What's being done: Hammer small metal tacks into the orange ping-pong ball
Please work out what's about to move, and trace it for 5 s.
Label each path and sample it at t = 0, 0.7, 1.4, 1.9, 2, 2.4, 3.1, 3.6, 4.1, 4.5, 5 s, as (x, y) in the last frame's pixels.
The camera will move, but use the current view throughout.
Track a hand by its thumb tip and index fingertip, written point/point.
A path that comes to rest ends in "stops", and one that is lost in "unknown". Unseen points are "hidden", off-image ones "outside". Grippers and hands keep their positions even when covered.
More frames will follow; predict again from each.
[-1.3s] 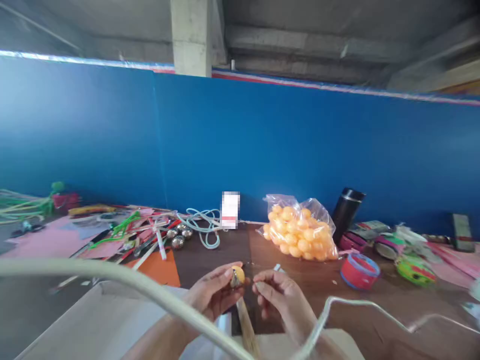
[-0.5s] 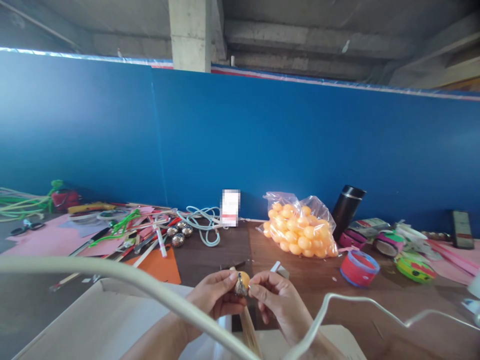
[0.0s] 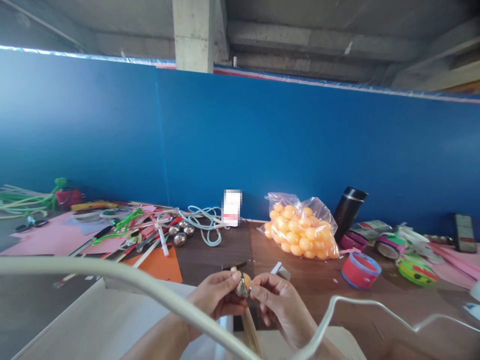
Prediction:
orange ping-pong ball studded with metal tacks: (243, 285) (244, 286) (243, 287) (243, 285) (244, 285) (244, 286) (232, 264) (224, 257) (216, 253) stops
small hammer with wooden handle: (247, 320) (247, 320) (247, 320) (247, 320) (247, 320) (247, 320) (247, 320) (253, 286) (247, 284) (246, 284) (251, 279)
left hand: (241, 275)/(247, 287) (241, 274)/(249, 287) (242, 275)/(249, 288) (245, 276)/(250, 289) (245, 276)/(251, 288) (245, 277)/(251, 289) (226, 259)/(234, 263) (220, 255)/(225, 255) (212, 252)/(215, 252) stops
right hand: (253, 285)/(253, 290) (253, 285)/(253, 292) (251, 286)/(252, 292) (251, 286)/(254, 291) (251, 287)/(254, 292) (252, 287)/(255, 293) (252, 337)/(258, 322) (259, 308)/(256, 302) (257, 320)/(254, 303) (256, 320)/(253, 302) (259, 317)/(255, 300)

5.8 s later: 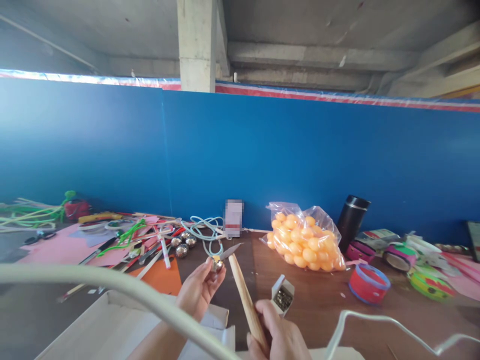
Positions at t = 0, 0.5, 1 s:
orange ping-pong ball studded with metal tacks: (216, 264) (206, 261) (212, 261)
right hand: (258, 339)/(253, 320) (257, 332)/(253, 322) (245, 234)/(236, 217)

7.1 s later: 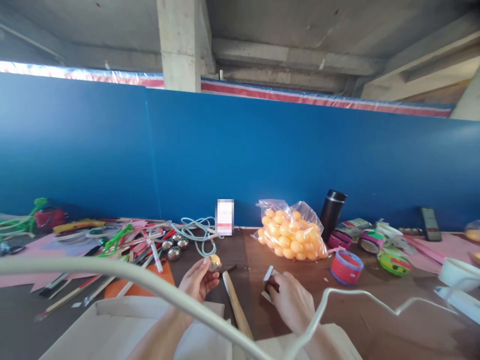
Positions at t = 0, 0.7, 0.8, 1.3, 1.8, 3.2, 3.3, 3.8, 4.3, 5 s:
orange ping-pong ball studded with metal tacks: (215, 263) (217, 264) (220, 266) (231, 277) (236, 282) (228, 275) (228, 274) (229, 274) (232, 279) (234, 282)
left hand: (209, 262)/(212, 259) (215, 263)/(216, 258) (218, 265)/(220, 260) (229, 273)/(233, 269) (231, 275)/(238, 280) (225, 269)/(229, 272) (225, 269)/(229, 271) (224, 269)/(230, 270) (227, 272)/(236, 276) (229, 276)/(236, 271)
right hand: (274, 285)/(271, 286) (277, 280)/(274, 283) (278, 276)/(276, 283) (270, 268)/(270, 272) (257, 275)/(260, 285) (260, 243)/(261, 241) (263, 237)/(262, 240) (247, 273)/(249, 277) (248, 272)/(249, 280) (242, 280)/(241, 285)

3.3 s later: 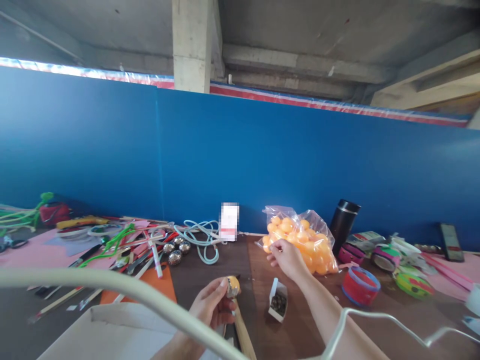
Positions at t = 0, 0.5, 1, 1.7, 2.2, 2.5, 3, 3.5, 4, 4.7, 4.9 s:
orange ping-pong ball studded with metal tacks: (233, 287) (233, 287) (237, 294) (239, 298) (240, 302) (240, 305) (240, 306) stops
left hand: (229, 281)/(233, 284) (228, 282)/(235, 283) (232, 285)/(241, 290) (234, 289)/(241, 284) (237, 295)/(245, 293) (238, 295)/(246, 303) (238, 293)/(247, 308) (239, 293)/(248, 309) (239, 295)/(248, 312) stops
right hand: (270, 247)/(268, 250) (254, 289)/(255, 292) (255, 287)/(255, 296) (249, 297)/(247, 302) (249, 297)/(248, 303) (249, 299)/(251, 307) (250, 300)/(252, 308) (250, 301)/(253, 308) (250, 302)/(253, 310) stops

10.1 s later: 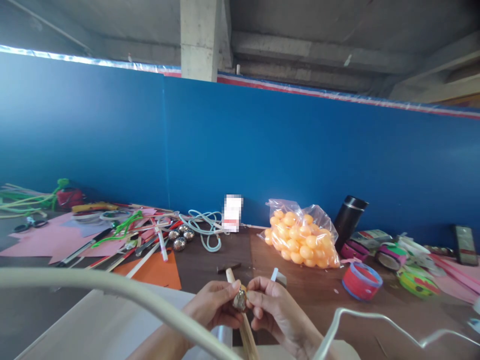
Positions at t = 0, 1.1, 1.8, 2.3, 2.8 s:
orange ping-pong ball studded with metal tacks: (240, 298) (242, 307) (243, 307) (231, 272) (217, 257)
small hammer with wooden handle: (245, 324) (245, 324) (245, 324) (245, 324) (252, 302)
left hand: (240, 281)/(250, 304) (245, 290)/(251, 314) (245, 289)/(254, 314) (227, 267)/(235, 266) (214, 256)/(217, 252)
right hand: (248, 291)/(250, 291) (247, 303)/(252, 299) (246, 305)/(252, 300) (254, 333)/(259, 329) (254, 328)/(251, 323)

